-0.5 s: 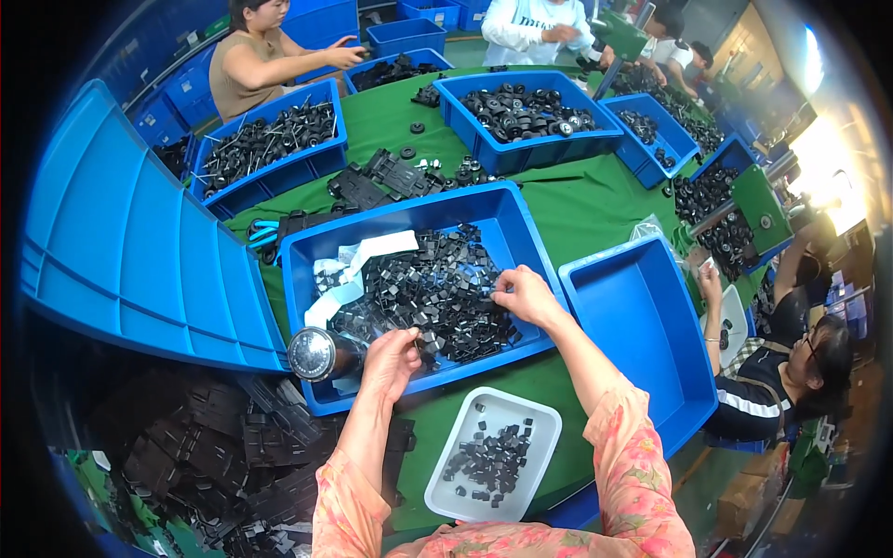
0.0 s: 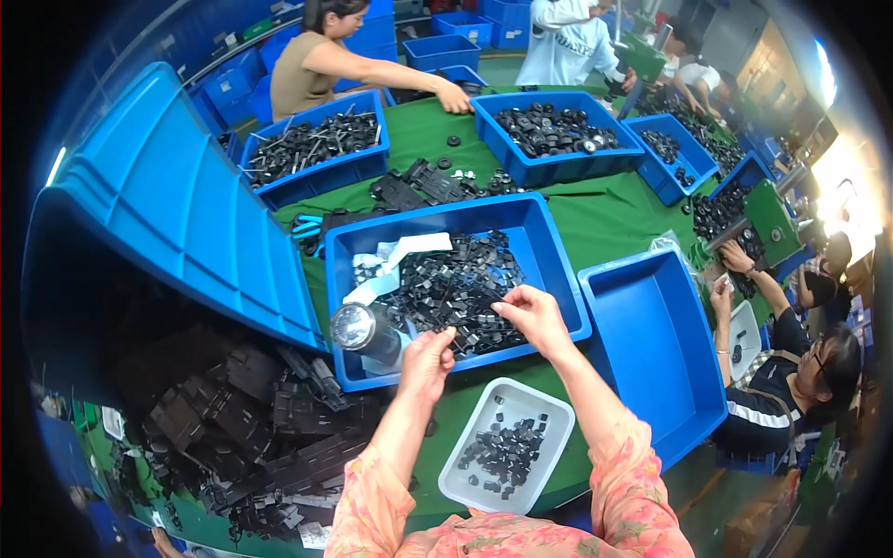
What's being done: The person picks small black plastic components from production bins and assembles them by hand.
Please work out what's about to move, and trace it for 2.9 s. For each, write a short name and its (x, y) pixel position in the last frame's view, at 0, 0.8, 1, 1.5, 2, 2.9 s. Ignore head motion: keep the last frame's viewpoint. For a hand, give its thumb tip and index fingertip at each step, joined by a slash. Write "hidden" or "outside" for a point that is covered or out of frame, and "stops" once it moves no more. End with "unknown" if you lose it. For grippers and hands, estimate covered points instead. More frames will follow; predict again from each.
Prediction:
black plastic assembly: (448, 345) (441, 423) (462, 479) (470, 504) (470, 535) (462, 516)
small black plastic clip: (497, 307) (502, 401) hidden hidden hidden hidden
left hand: (453, 330)/(448, 336) (438, 425)/(440, 429) (451, 479)/(459, 484) (462, 500)/(465, 510) (461, 533)/(468, 527) (451, 497)/(455, 516)
right hand: (501, 309)/(508, 308) (505, 414)/(497, 407) (483, 466)/(470, 472) (466, 516)/(464, 510) (463, 532)/(477, 540) (488, 491)/(475, 499)

